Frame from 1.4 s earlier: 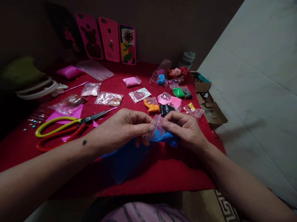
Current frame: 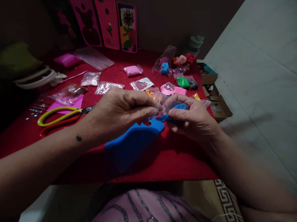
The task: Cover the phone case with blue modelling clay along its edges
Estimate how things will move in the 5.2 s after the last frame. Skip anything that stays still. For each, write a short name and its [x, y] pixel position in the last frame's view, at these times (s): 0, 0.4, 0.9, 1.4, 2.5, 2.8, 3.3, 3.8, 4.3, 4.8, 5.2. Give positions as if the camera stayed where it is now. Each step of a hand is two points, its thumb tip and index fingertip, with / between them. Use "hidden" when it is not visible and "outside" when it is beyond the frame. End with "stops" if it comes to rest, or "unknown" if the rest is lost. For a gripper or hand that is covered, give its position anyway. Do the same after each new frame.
small clear bag of blue clay: [170, 111] [171, 109] [170, 111] [170, 114] [170, 111] [171, 111] [169, 117] [163, 129] [165, 136] [182, 142] [176, 141]
small piece of blue clay: hidden hidden hidden hidden hidden hidden hidden hidden [157, 122] [145, 109] [138, 111]
left hand: [156, 113]/[161, 118] [159, 113]/[161, 119] [158, 115]/[164, 117] [159, 122]/[163, 126] [155, 112]/[153, 119] [157, 113]/[158, 116] [152, 113]/[157, 114] [154, 121]/[159, 123] [154, 124]/[156, 130] [147, 114]/[148, 111] [138, 112]/[139, 115]
right hand: [166, 113]/[169, 108] [166, 111]/[168, 109] [166, 114]/[168, 111] [166, 120]/[167, 111] [167, 118]/[169, 114] [165, 117]/[166, 112] [169, 110]/[162, 110] [158, 134]/[158, 128] [155, 132]/[156, 134] [173, 144]/[170, 143] [164, 112]/[160, 116]

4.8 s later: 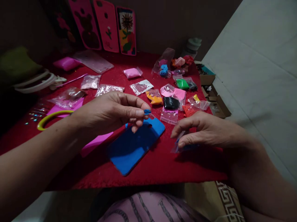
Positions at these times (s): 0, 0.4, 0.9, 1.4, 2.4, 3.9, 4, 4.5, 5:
small clear bag of blue clay: [184, 143] [177, 144] stops
small piece of blue clay: [147, 112] [139, 113] hidden hidden hidden [144, 112] [143, 112] [142, 114] [140, 115]
left hand: [149, 117]/[150, 114] [139, 114]/[140, 117] [134, 119]/[134, 119] [130, 111]/[138, 109] [130, 118]/[150, 113] [149, 115]/[143, 112] [149, 115]/[144, 114] [145, 116]/[144, 115] [144, 117]/[143, 116]
right hand: [175, 146]/[172, 144] [166, 114]/[161, 118] [149, 116]/[156, 116] [143, 111]/[148, 114] [152, 114]/[148, 114] [150, 115]/[147, 115] [150, 116]/[145, 115] [149, 116]/[146, 116] [138, 119]/[146, 120]

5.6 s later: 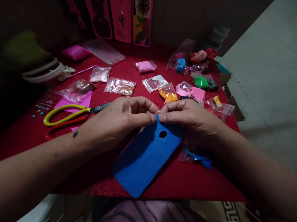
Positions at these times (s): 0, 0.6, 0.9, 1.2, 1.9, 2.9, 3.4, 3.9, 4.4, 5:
blue clay-covered phone case: [147, 157] [145, 156] [145, 155] [146, 155] [142, 152] [142, 153] [145, 157] stops
right hand: [158, 123]/[162, 122] [161, 123]/[160, 123] [158, 119]/[160, 121] [160, 120]/[159, 121] [167, 115]/[164, 115] [164, 115]/[165, 109] [157, 121]/[161, 108] [160, 118]/[160, 110] [158, 120]/[160, 113] [160, 119]/[159, 113]

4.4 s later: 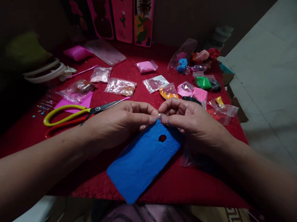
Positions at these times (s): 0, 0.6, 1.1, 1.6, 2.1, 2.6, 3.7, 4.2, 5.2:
left hand: [160, 121]/[159, 121] [158, 121]/[163, 120] [157, 123]/[162, 119] [158, 126]/[158, 125] [157, 128]/[159, 126] [158, 120]/[159, 123] [159, 126]/[159, 121] stops

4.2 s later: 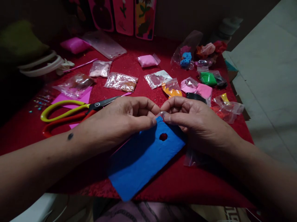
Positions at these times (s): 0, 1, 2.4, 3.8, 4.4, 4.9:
left hand: [162, 122]/[163, 119] [161, 121]/[163, 113] [166, 119]/[166, 111] [169, 119]/[167, 112] [163, 117]/[165, 110] [161, 118]/[165, 113]

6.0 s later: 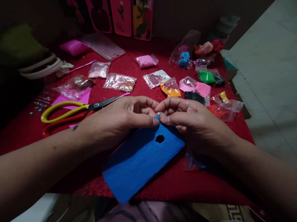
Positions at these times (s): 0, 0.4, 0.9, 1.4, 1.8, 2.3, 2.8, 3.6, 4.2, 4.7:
small clear bag of blue clay: [197, 163] [197, 163] [197, 163] [197, 163] [197, 163] [197, 163] [197, 163] [197, 163] [212, 166] [210, 185]
blue clay-covered phone case: [142, 160] [142, 161] [141, 161] [142, 160] [141, 159] [140, 160] [140, 161] [133, 159] [139, 176] [139, 176]
left hand: [165, 123]/[165, 113] [163, 128]/[165, 110] [166, 128]/[162, 109] [166, 122]/[164, 108] [164, 123]/[162, 108] [168, 118]/[162, 107] [160, 113]/[162, 104] [156, 110]/[154, 105] [173, 132]/[173, 127] [201, 184]/[201, 176]
right hand: [159, 120]/[158, 112] [159, 120]/[158, 113] [157, 122]/[158, 115] [159, 120]/[160, 114] [158, 120]/[159, 114] [155, 121]/[157, 115] [157, 121]/[156, 114] [203, 167]/[191, 130] [203, 169]/[205, 146] [198, 178]/[199, 158]

